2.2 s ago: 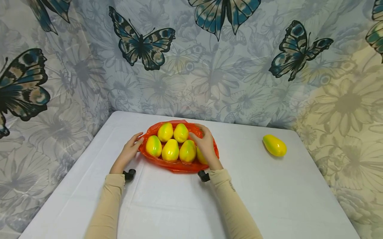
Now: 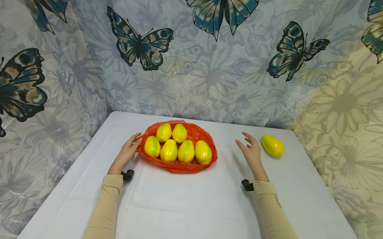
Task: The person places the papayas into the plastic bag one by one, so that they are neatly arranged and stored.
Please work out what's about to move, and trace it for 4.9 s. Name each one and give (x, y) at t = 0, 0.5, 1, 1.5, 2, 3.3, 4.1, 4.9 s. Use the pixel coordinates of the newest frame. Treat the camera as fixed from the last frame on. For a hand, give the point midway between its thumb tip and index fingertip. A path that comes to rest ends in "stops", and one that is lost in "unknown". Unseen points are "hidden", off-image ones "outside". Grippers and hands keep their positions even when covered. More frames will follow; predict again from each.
yellow papaya: (272, 145) (272, 145) (272, 145) (272, 145) (272, 144) (271, 144) (254, 138) (233, 134)
right hand: (245, 137) (257, 138) (267, 137) (278, 140) (281, 143) (282, 145) (265, 139) (243, 134)

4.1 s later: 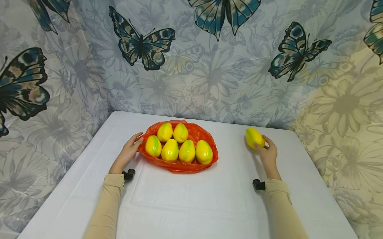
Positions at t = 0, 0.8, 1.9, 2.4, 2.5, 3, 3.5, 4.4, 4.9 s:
yellow papaya: (255, 139) (234, 134) (212, 129) (205, 129) (204, 129) (200, 129) (197, 129) (196, 132) (195, 132)
right hand: (266, 139) (244, 134) (222, 130) (215, 129) (213, 129) (210, 129) (206, 129) (205, 131) (206, 133)

